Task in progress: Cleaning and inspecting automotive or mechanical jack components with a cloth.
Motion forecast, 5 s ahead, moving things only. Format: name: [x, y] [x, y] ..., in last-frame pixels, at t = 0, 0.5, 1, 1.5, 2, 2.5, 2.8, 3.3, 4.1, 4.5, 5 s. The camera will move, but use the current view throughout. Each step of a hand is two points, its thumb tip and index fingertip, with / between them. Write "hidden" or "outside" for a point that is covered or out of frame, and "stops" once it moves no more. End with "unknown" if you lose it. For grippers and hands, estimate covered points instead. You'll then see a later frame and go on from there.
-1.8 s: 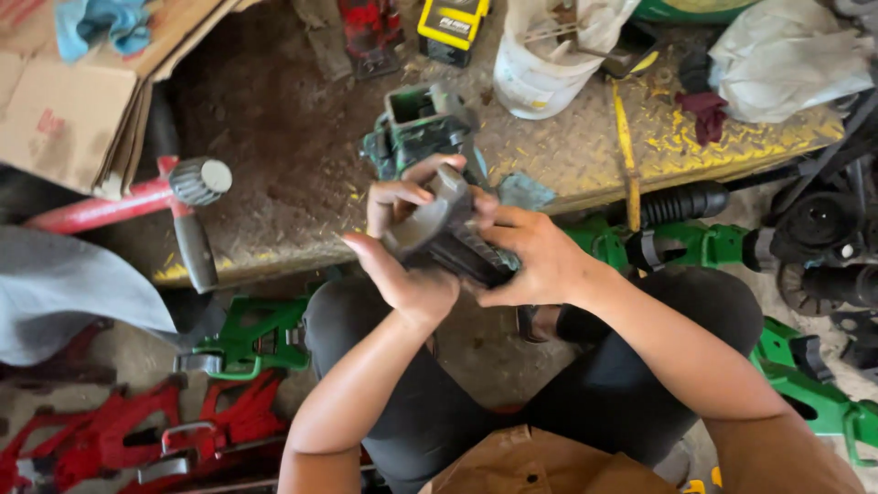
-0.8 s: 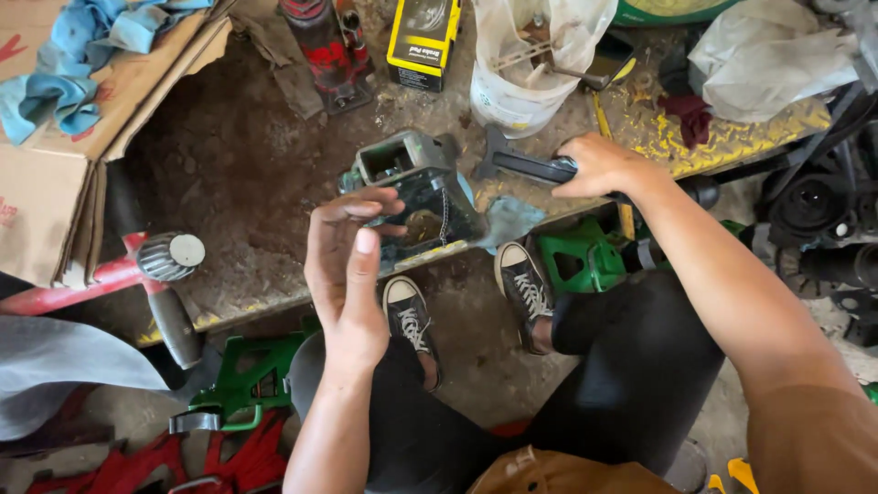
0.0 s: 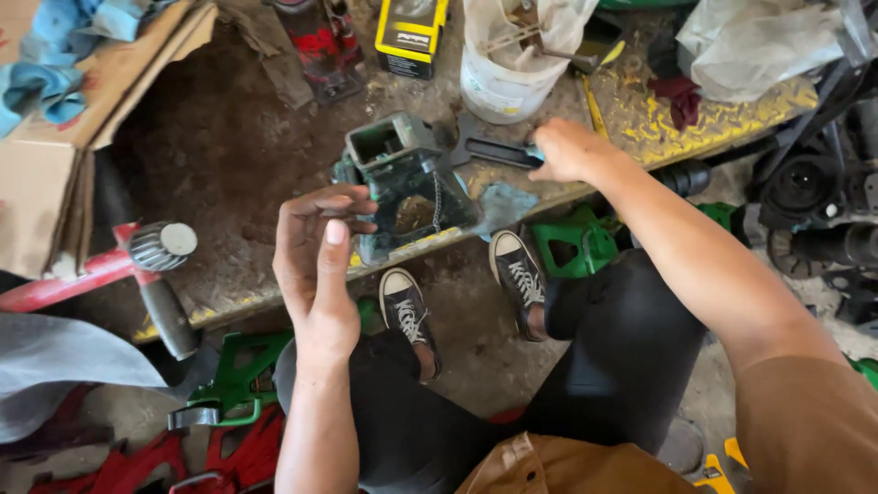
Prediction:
dark toothed jack stand ratchet bar: [521, 156] [519, 144] [539, 156] stops
worn green jack stand base: [406, 181] [406, 181] [406, 181] [398, 174] [397, 184] [373, 195] [359, 207] [351, 216] [346, 215] [347, 189] [367, 195]
small blue wiping cloth: [535, 152] [534, 137] [481, 129] [401, 115] [412, 102] [417, 117] [367, 147] [327, 195] [281, 167] [337, 216] [360, 269]
left hand: [337, 223]/[343, 204] [324, 222]/[330, 207] [355, 173]/[313, 144] [361, 119]/[365, 107] [391, 137]/[366, 106] [363, 138]/[326, 127] [326, 126]/[313, 149] [267, 120]/[310, 143] [243, 129]/[313, 136] [267, 141]/[274, 133] [273, 142]/[259, 110]
right hand: [534, 179]/[541, 152] [536, 164]/[548, 143] [482, 136]/[473, 96] [405, 126]/[393, 96] [421, 114]/[404, 82] [418, 127]/[405, 102] [376, 156]/[358, 129] [351, 204]/[322, 186] [313, 187]/[276, 163] [362, 244]/[329, 229] [385, 284]/[372, 275]

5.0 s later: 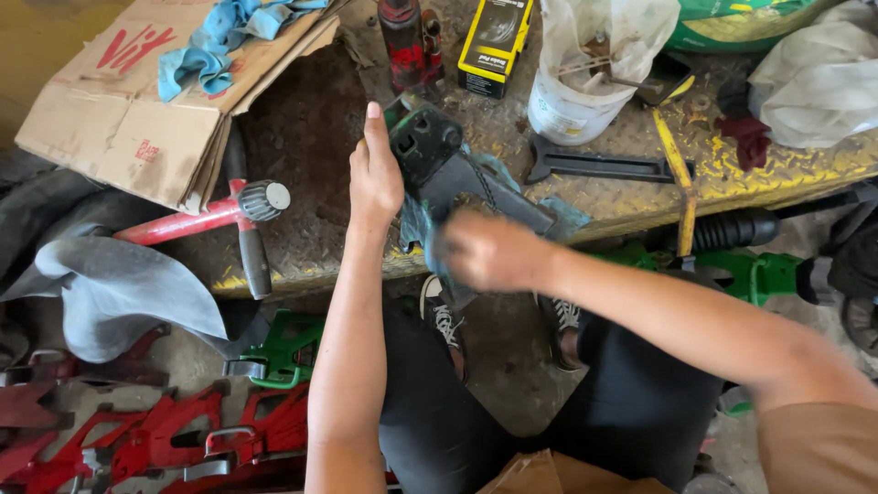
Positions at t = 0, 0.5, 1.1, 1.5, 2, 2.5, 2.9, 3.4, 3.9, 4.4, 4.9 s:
small blue wiping cloth: [435, 247] [449, 286] [469, 274] [532, 197] [522, 187] [504, 191] [506, 187] [504, 181] [451, 165] [438, 171] [439, 155]
left hand: [380, 129]/[374, 103] [381, 143]/[364, 106] [371, 112]/[379, 109] [376, 119]/[366, 96] [355, 103]/[375, 100] [355, 100]/[388, 101] [364, 105]/[378, 104] [373, 107]/[391, 119] [366, 108]/[396, 110] [371, 108]/[400, 130] [389, 119]/[413, 134]
right hand: [455, 264]/[445, 254] [473, 300]/[455, 287] [486, 286]/[473, 263] [540, 218]/[538, 183] [541, 211]/[527, 186] [528, 203]/[520, 189] [514, 206]/[510, 185] [514, 196]/[513, 186] [471, 191]/[459, 178] [456, 197]/[448, 183] [450, 182]/[447, 173]

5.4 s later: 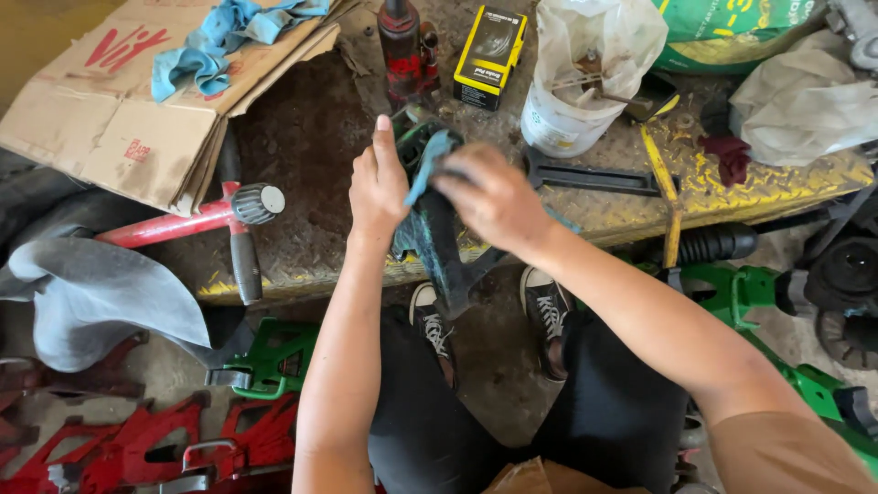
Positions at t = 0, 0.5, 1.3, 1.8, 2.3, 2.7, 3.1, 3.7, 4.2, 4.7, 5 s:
worn green jack stand base: [438, 203] [435, 199] [440, 204] [442, 201] [467, 220] [480, 222] [480, 224] [469, 145] [470, 161] [472, 161] [479, 181]
small blue wiping cloth: [429, 163] [458, 172] [441, 116] [454, 120] [493, 222] [516, 184] [515, 170] [513, 149] [505, 216] [491, 225] [510, 228]
left hand: [393, 156]/[382, 118] [388, 157]/[378, 117] [391, 144]/[398, 146] [412, 139]/[420, 146] [498, 230]/[467, 179] [502, 228]/[466, 180] [498, 234]/[473, 178] [458, 227]/[491, 165] [480, 239]/[477, 188] [481, 243]/[478, 150] [477, 271]/[503, 175]
right hand: [451, 199]/[435, 183] [454, 195]/[455, 175] [444, 154]/[440, 141] [463, 148]/[460, 134] [517, 217]/[501, 213] [518, 196]/[506, 181] [514, 196]/[505, 188] [517, 171]/[519, 168] [533, 223]/[513, 210] [512, 248]/[501, 236] [534, 237]/[524, 228]

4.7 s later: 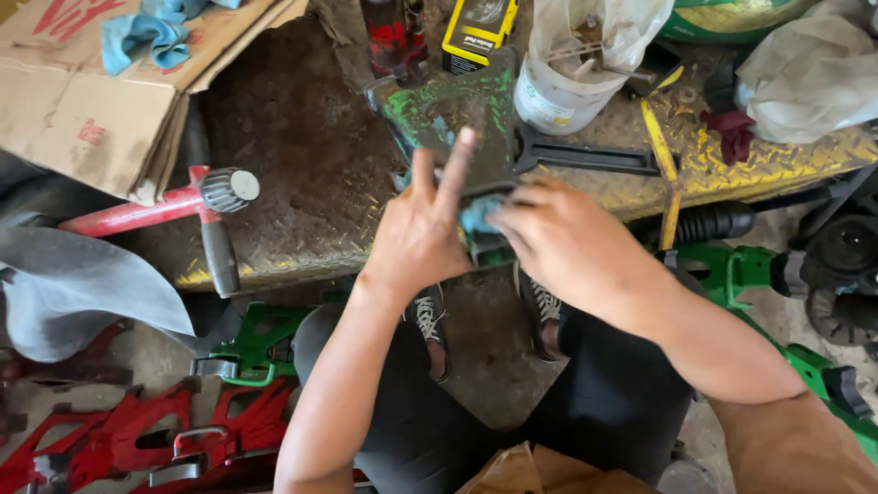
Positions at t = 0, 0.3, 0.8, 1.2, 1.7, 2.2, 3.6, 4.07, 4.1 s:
worn green jack stand base: [462, 144] [470, 166] [477, 156] [471, 159] [471, 154] [468, 162] [460, 143] [458, 133] [458, 133]
small blue wiping cloth: [481, 215] [502, 218] [489, 216] [509, 244] [510, 202] [505, 199] [476, 195] [463, 190] [463, 190]
left hand: [471, 232]/[469, 132] [467, 262]/[496, 161] [491, 276]/[498, 182] [487, 279]/[501, 179] [478, 275]/[484, 152] [484, 277]/[475, 147] [499, 252]/[421, 125] [498, 258]/[408, 127] [499, 258]/[408, 127]
right hand: [503, 240]/[492, 227] [528, 229]/[517, 218] [522, 196]/[501, 189] [509, 244]/[495, 196] [522, 214]/[521, 185] [524, 185]/[514, 175] [475, 209]/[454, 184] [468, 212]/[450, 176] [470, 211]/[452, 177]

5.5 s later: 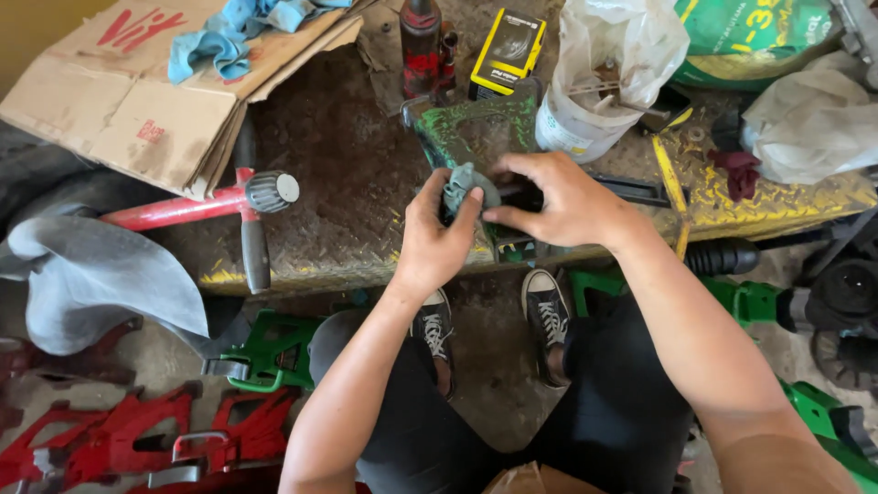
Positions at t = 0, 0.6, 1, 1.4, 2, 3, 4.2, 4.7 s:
small blue wiping cloth: [466, 187] [436, 189] [462, 202] [403, 165] [454, 210] [448, 195] [460, 142] [411, 109]
left hand: [477, 190]/[470, 182] [414, 175]/[415, 141] [467, 181]/[463, 185] [391, 139]/[403, 160] [450, 202]/[459, 186] [446, 152]/[453, 189] [461, 166]/[455, 125] [407, 136]/[407, 102]
right hand: [494, 221]/[482, 163] [482, 203]/[482, 179] [479, 192]/[479, 171] [479, 190]/[482, 170] [483, 189]/[488, 170] [483, 179]/[483, 166] [481, 191]/[484, 179] [479, 193]/[481, 181]

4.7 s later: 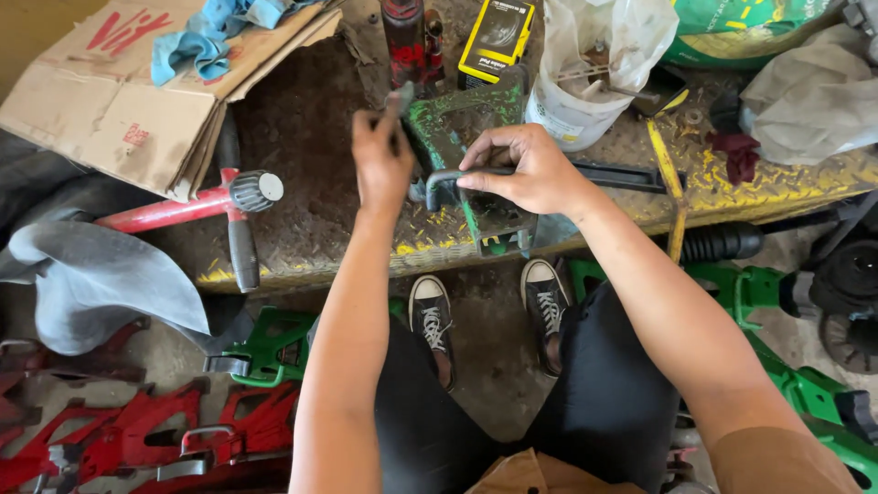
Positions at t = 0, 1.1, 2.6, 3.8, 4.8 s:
small blue wiping cloth: [399, 102] [496, 149] [463, 149] [466, 160] [431, 159]
left hand: [396, 129]/[395, 95] [460, 167]/[476, 142] [547, 247]/[496, 196] [546, 259]/[436, 167] [548, 257]/[437, 168]
right hand: [466, 185]/[468, 173] [476, 177]/[479, 92] [485, 157]/[483, 138] [481, 167]/[457, 146] [465, 159]/[449, 153]

